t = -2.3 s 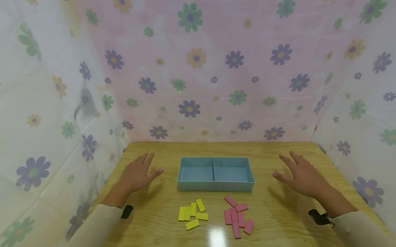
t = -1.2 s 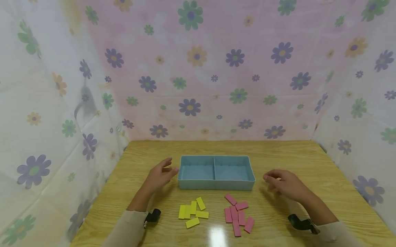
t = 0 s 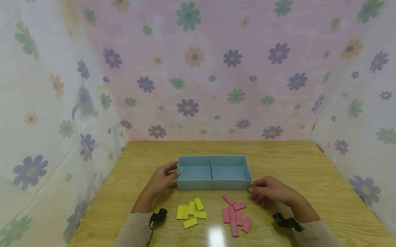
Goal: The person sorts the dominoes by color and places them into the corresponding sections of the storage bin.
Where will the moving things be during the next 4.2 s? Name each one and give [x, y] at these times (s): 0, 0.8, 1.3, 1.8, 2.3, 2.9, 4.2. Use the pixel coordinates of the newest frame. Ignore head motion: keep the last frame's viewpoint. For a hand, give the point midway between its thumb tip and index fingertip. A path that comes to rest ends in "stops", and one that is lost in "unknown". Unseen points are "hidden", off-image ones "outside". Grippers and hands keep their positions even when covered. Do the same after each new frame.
pink domino: [239, 206] [239, 206] [239, 206] [240, 205] [242, 205] [241, 203] [225, 181]
right hand: [254, 192] [245, 202] [244, 207] [244, 207] [247, 207] [246, 204] [230, 181]

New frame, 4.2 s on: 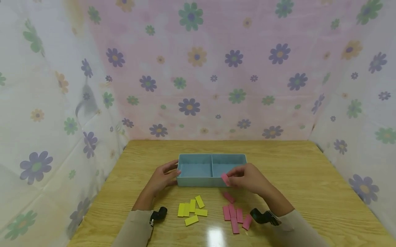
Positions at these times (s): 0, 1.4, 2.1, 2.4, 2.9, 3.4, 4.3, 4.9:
pink domino: [226, 180] [207, 165] [193, 162] [189, 162] [186, 164] [185, 165] hidden hidden
right hand: [231, 180] [211, 164] [197, 162] [192, 162] [189, 164] [188, 165] [189, 165] [191, 162]

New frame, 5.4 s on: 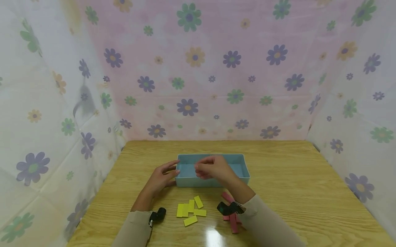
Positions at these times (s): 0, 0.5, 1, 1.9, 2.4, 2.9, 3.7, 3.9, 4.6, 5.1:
right hand: [198, 166] [206, 171] [217, 177] [238, 178] [240, 183] [233, 193] [230, 198] [230, 198] [229, 197] [231, 194]

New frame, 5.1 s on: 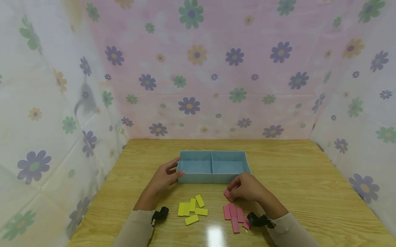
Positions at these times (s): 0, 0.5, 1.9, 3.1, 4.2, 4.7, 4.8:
pink domino: [229, 196] [228, 194] [213, 167] [200, 161] [193, 159] [190, 160] [189, 160]
right hand: [232, 194] [231, 192] [217, 165] [204, 160] [197, 157] [193, 158] [193, 158]

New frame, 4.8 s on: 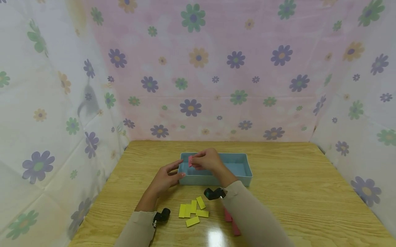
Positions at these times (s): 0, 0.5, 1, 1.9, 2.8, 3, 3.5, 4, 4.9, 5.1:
pink domino: [191, 161] [190, 162] [189, 162] [189, 163] [188, 172] stops
right hand: [194, 160] [192, 161] [191, 161] [190, 161] [191, 161] [192, 161] [195, 162] [200, 166] [215, 179] [217, 182]

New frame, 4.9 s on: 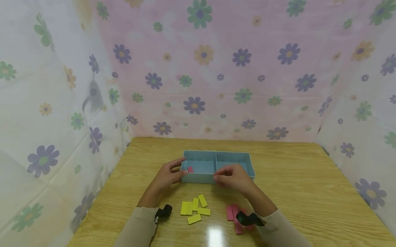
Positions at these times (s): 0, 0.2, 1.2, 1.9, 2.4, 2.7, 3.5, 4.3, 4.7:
pink domino: hidden hidden [243, 216] [243, 216] [242, 216] [241, 209] [242, 207] [243, 204] [242, 199]
right hand: [218, 178] [220, 181] [238, 194] [248, 207] [244, 208] [242, 203] [243, 207] [244, 204] [245, 196]

